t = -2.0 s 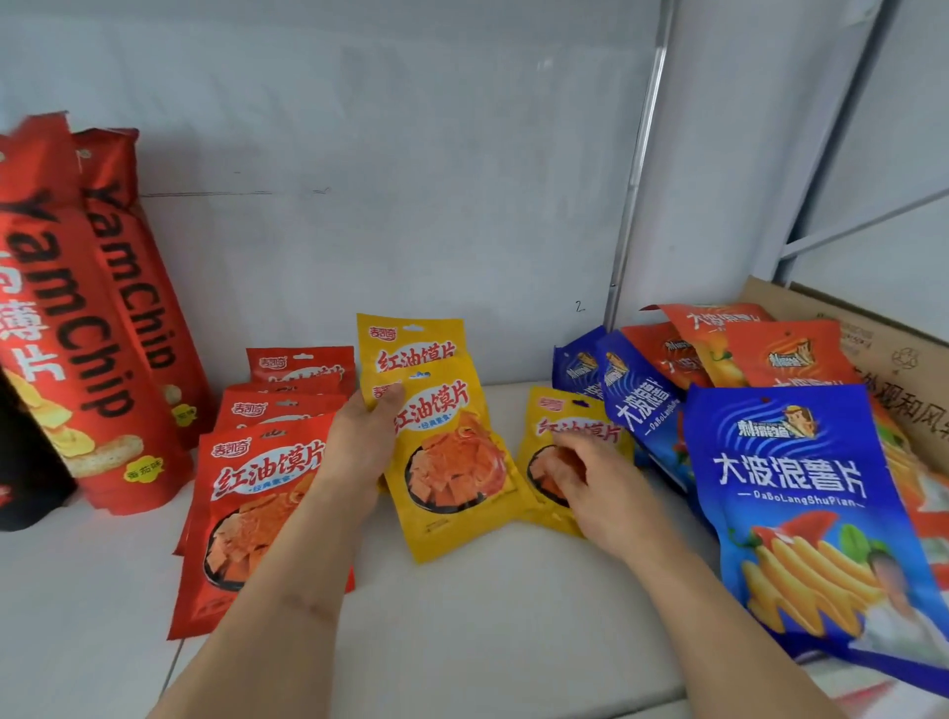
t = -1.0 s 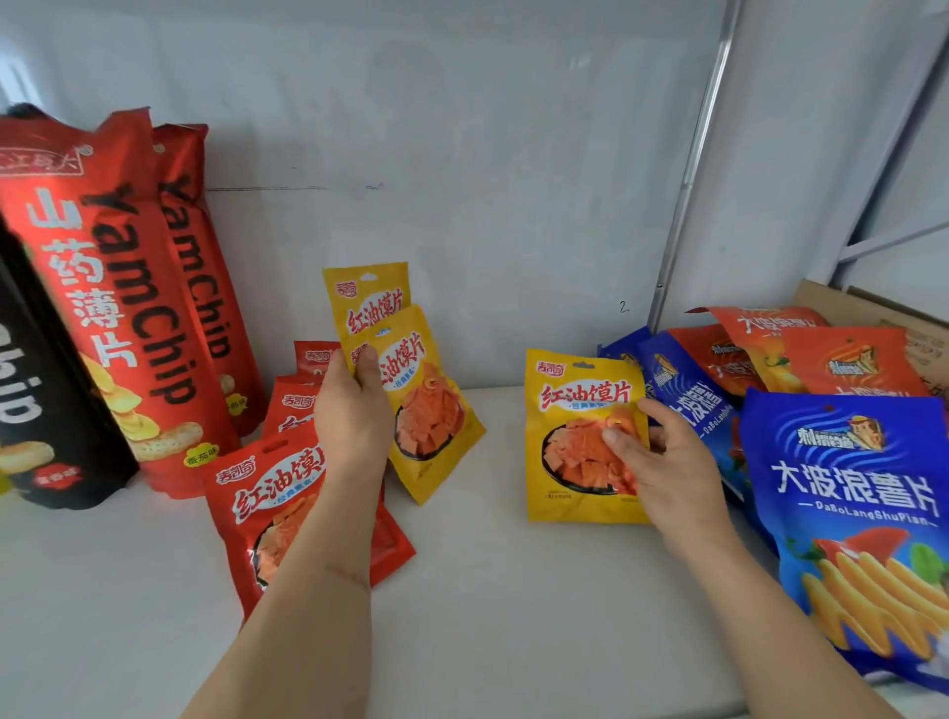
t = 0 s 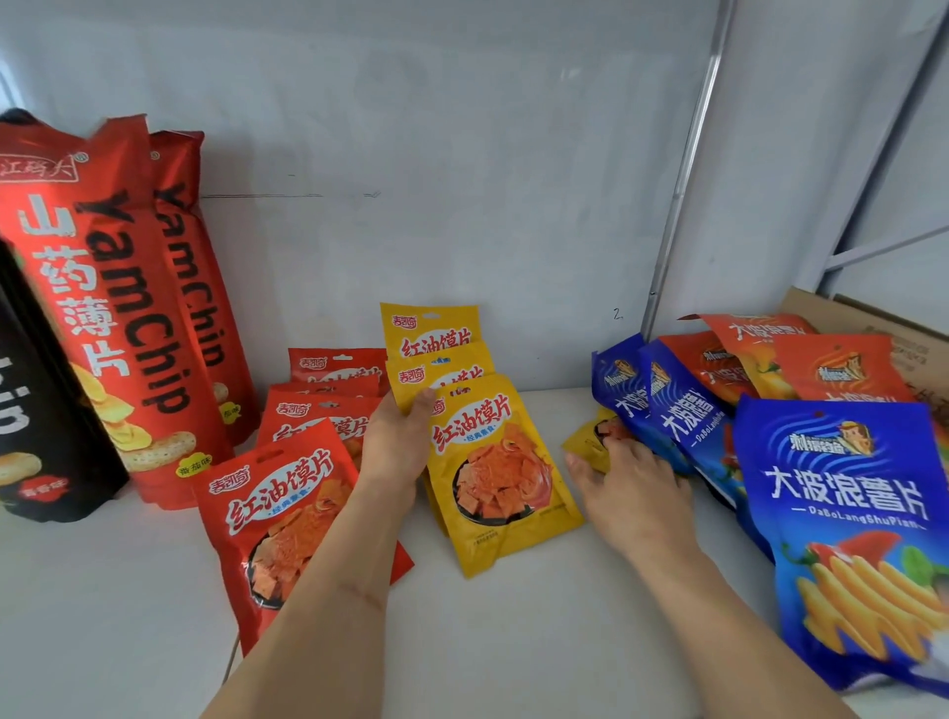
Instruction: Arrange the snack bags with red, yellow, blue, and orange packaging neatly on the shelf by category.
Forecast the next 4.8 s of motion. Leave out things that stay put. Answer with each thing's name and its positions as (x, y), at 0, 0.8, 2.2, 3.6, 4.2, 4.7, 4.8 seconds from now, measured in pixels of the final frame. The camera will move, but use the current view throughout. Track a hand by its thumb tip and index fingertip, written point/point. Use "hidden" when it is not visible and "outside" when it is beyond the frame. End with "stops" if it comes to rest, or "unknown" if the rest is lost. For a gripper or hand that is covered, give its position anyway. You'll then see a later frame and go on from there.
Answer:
pair of yellow snack bags: (440, 365) (427, 362) (442, 338) (461, 377) (486, 390) stops
yellow snack bag: (494, 471) (485, 470) (474, 440) (460, 409) (462, 425) stops
yellow snack bag: (601, 443) (585, 451) (525, 486) (482, 499) (499, 500) stops
blue potato chip bag: (848, 534) (848, 534) (848, 534) (848, 534) (848, 534) (808, 530) (802, 529)
left hand: (429, 382)/(436, 379) (414, 383)/(422, 379) (443, 374)/(446, 366) (434, 381)/(404, 372) (598, 417)/(580, 395) (688, 425)/(693, 437) (672, 419)/(679, 427)
right hand: (573, 448)/(605, 430) (574, 446)/(622, 447) (548, 439)/(568, 462) (500, 439)/(532, 438) (747, 428)/(749, 424) (857, 507)/(940, 474) (854, 504)/(933, 458)

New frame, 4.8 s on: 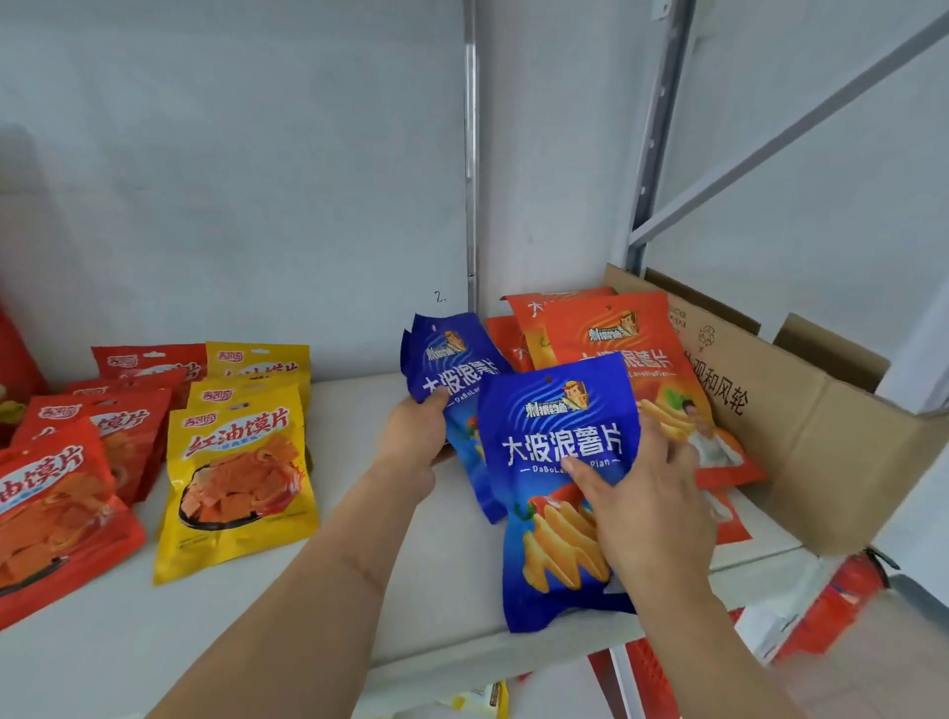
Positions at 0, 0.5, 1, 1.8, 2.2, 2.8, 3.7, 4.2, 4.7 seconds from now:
blue potato chip bag: (571, 486) (437, 454) (417, 435) (365, 443) (353, 446) (351, 426) (371, 338) (354, 318) (348, 320)
blue potato chip bag: (467, 393) (365, 334) (355, 323) (300, 326) (291, 327) (272, 323) (329, 303) (319, 276) (317, 283)
blue potato chip bag: (417, 359) (417, 359) (417, 359) (459, 415) (458, 428) (448, 402) (428, 436) (409, 430) (410, 431)
left hand: (447, 391)/(455, 398) (328, 345)/(357, 365) (364, 353)/(365, 363) (309, 375)/(301, 381) (299, 377)/(290, 385) (284, 362)/(281, 371) (363, 365)/(333, 362) (337, 348)/(312, 343) (335, 356)/(311, 348)
right hand: (568, 456)/(646, 410) (438, 398)/(482, 348) (415, 386)/(449, 356) (462, 388)/(501, 381) (457, 399)/(489, 403) (462, 367)/(472, 387) (437, 387)/(464, 400) (472, 384)/(503, 381) (470, 368)/(509, 391)

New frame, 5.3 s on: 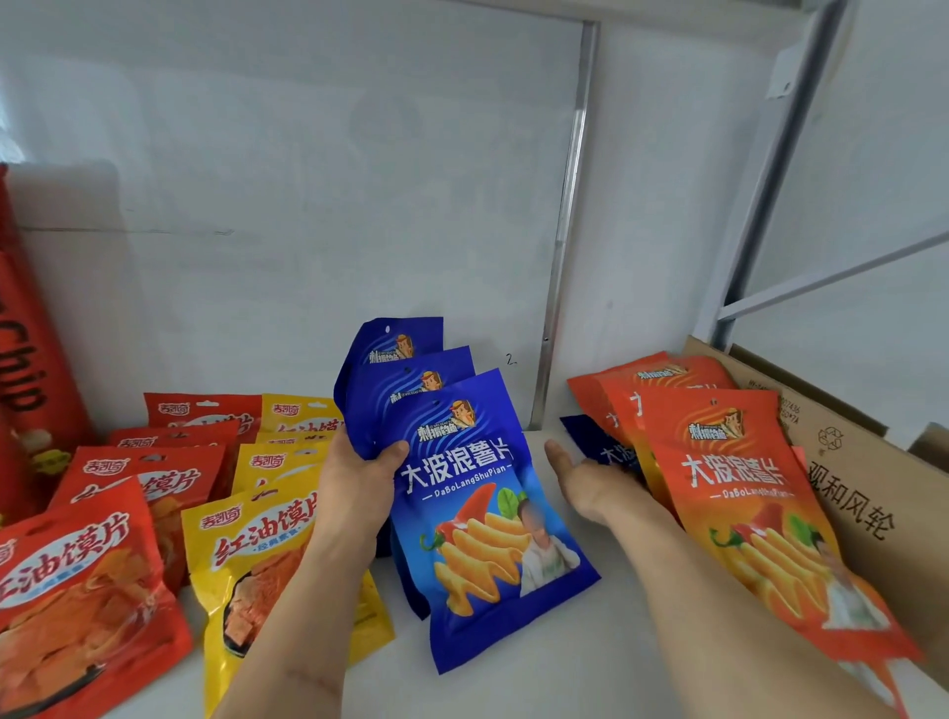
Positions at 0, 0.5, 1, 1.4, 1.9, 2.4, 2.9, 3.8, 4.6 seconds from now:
blue potato chip bag: (418, 381) (414, 381) (408, 379) (403, 376) (392, 376) (376, 369) (380, 369) (394, 360) (432, 351)
blue potato chip bag: (390, 348) (386, 347) (379, 345) (376, 342) (366, 341) (349, 333) (356, 331) (366, 322) (401, 315)
blue potato chip bag: (479, 516) (472, 518) (470, 515) (465, 510) (454, 510) (433, 504) (432, 506) (431, 410) (459, 401)
blue potato chip bag: (601, 445) (587, 432) (584, 437) (572, 449) (547, 467) (545, 486) (548, 481) (512, 560) (493, 569)
left hand: (407, 427)/(377, 415) (403, 427)/(372, 416) (396, 425)/(367, 415) (394, 424)/(363, 416) (381, 420)/(350, 411) (362, 416)/(338, 409) (364, 413)/(336, 405) (371, 408)/(357, 407) (406, 402)/(403, 407)
right hand: (550, 437)/(586, 467) (562, 456)/(597, 440) (586, 476)/(596, 453) (552, 451)/(550, 450) (540, 448)/(546, 424) (531, 452)/(551, 446) (535, 442)/(545, 433) (502, 507)/(512, 490) (487, 496)/(510, 498)

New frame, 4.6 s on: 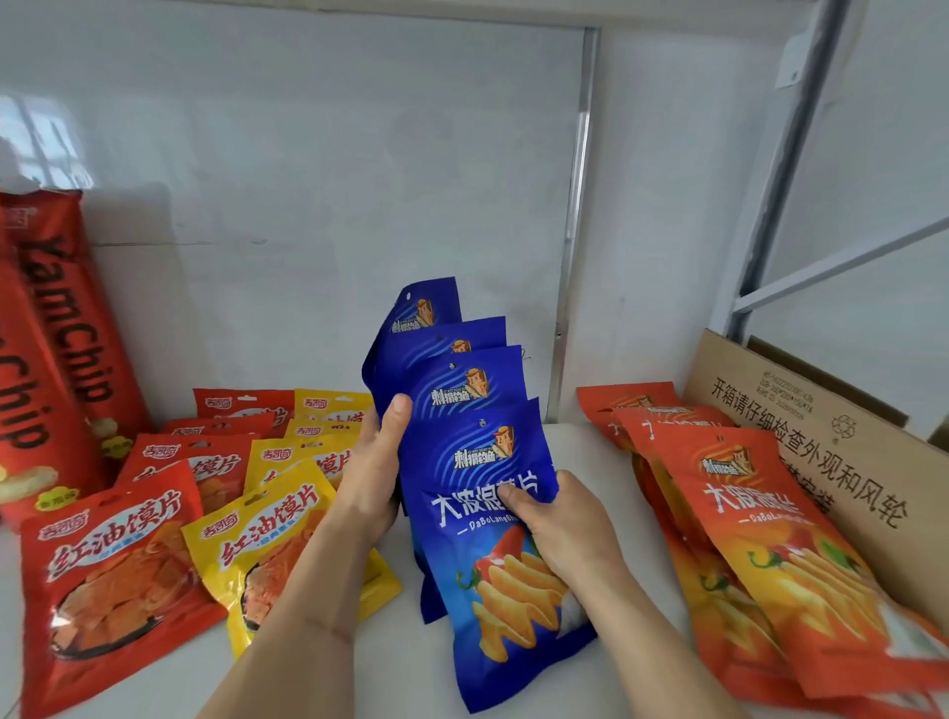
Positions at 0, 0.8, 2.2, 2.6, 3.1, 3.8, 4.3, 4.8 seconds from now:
blue potato chip bag: (445, 345) (478, 345) (476, 371) stops
blue potato chip bag: (415, 313) (447, 311) (410, 350) stops
blue potato chip bag: (464, 388) (489, 391) (506, 412) stops
blue potato chip bag: (501, 549) (495, 551) (487, 540) (473, 554) stops
orange potato chip bag: (786, 549) (786, 549) (786, 549) (723, 534) (713, 550) (710, 525) (726, 536) (722, 533)
bunch of orange potato chip bags: (655, 452) (655, 452) (655, 452) (655, 452) (697, 537) (681, 534) (686, 524) (666, 524)
left hand: (417, 390)/(418, 398) (452, 419)/(443, 418) (525, 417)/(475, 373) (662, 451)/(632, 478) (674, 496)/(689, 509) (648, 457)/(662, 470) (679, 459)/(683, 473) (624, 463)/(627, 461)
right hand: (496, 480)/(520, 484) (501, 488)/(529, 482) (704, 446)/(703, 438) (785, 531)/(798, 512) (790, 538)/(810, 519) (769, 469)/(793, 458) (768, 465)/(755, 476) (774, 472)/(762, 471)

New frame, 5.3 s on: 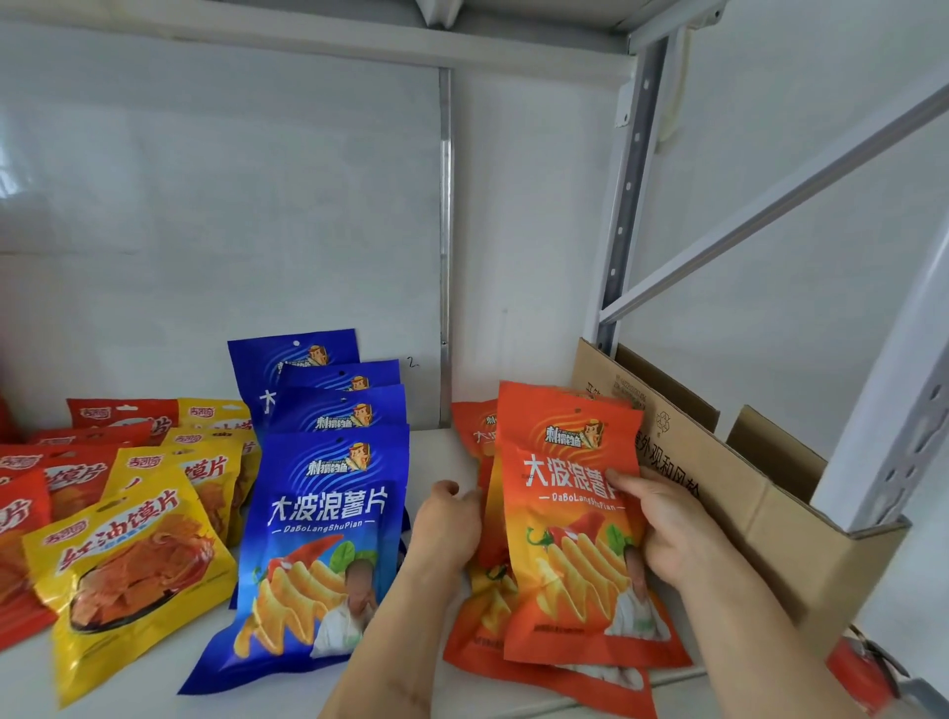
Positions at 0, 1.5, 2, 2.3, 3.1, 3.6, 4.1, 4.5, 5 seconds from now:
orange potato chip bag: (583, 522) (600, 561) (602, 556) (594, 555) (542, 525) (540, 517) (539, 530) (533, 521) (534, 501)
bunch of orange potato chip bags: (489, 511) (515, 445) (514, 422) (511, 410) (484, 398) (489, 394) (498, 396) (494, 392) (496, 386)
left hand: (474, 490)/(462, 485) (463, 418)/(486, 437) (460, 417)/(491, 437) (469, 391)/(498, 422) (476, 427)/(460, 425) (508, 423)/(451, 438) (516, 470)/(466, 464) (498, 461)/(464, 464) (502, 452)/(461, 452)
right hand: (602, 472)/(594, 463) (599, 513)/(598, 501) (599, 510)/(597, 499) (598, 501)/(597, 492) (563, 462)/(561, 461) (551, 453)/(564, 450) (556, 510)/(584, 475) (545, 514)/(570, 465) (543, 504)/(574, 458)

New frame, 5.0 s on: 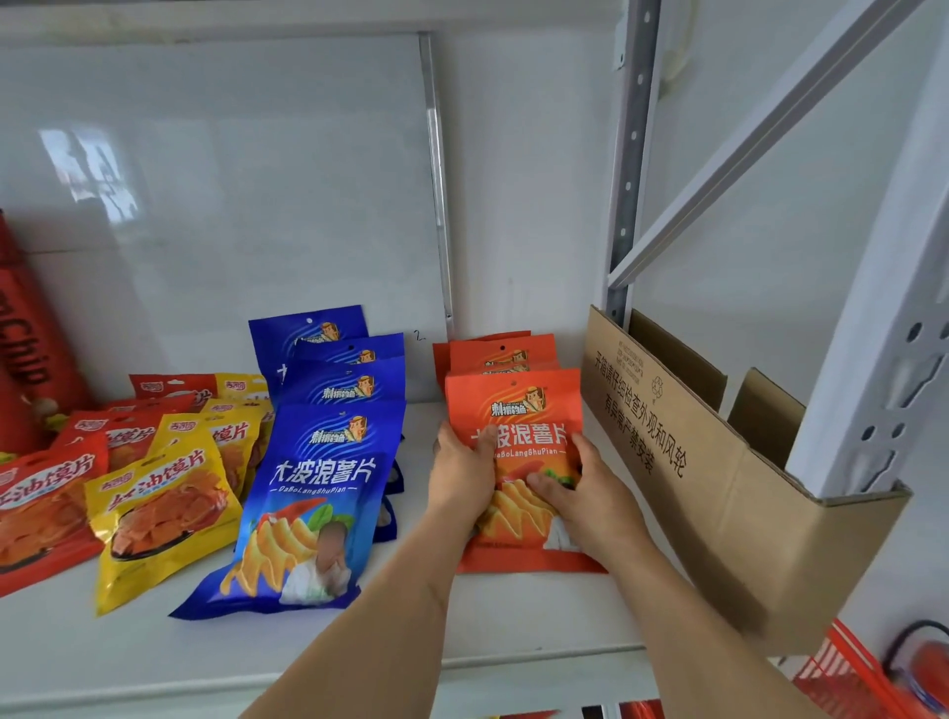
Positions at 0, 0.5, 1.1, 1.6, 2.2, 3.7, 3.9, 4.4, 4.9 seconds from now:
yellow snack bag: (163, 510) (163, 510) (163, 510) (163, 510) (163, 510) (163, 510) (163, 510) (214, 510) (209, 498)
blue potato chip bag: (350, 351) (350, 351) (350, 351) (348, 352) (357, 343) (376, 342) stops
blue potato chip bag: (307, 332) (307, 332) (306, 331) (328, 335) (362, 325) stops
blue potato chip bag: (344, 384) (344, 384) (344, 384) (367, 392) (359, 381) (365, 373) stops
blue potato chip bag: (314, 504) (314, 504) (318, 508) (346, 519) (357, 508) (362, 482) (355, 478) (373, 473) (373, 473)
left hand: (490, 419)/(457, 420) (474, 443)/(455, 436) (269, 349)/(247, 352) (302, 373)/(279, 365) (289, 328)/(308, 360) (331, 405)/(310, 416) (298, 407)/(271, 401) (150, 456)/(105, 442) (132, 458)/(132, 429)
right hand: (527, 469)/(568, 425) (535, 459)/(561, 438) (357, 411)/(392, 401) (386, 430)/(393, 449) (404, 421)/(402, 438) (339, 482)/(405, 451) (338, 482)/(402, 454) (172, 484)/(223, 437) (167, 505)/(221, 482)

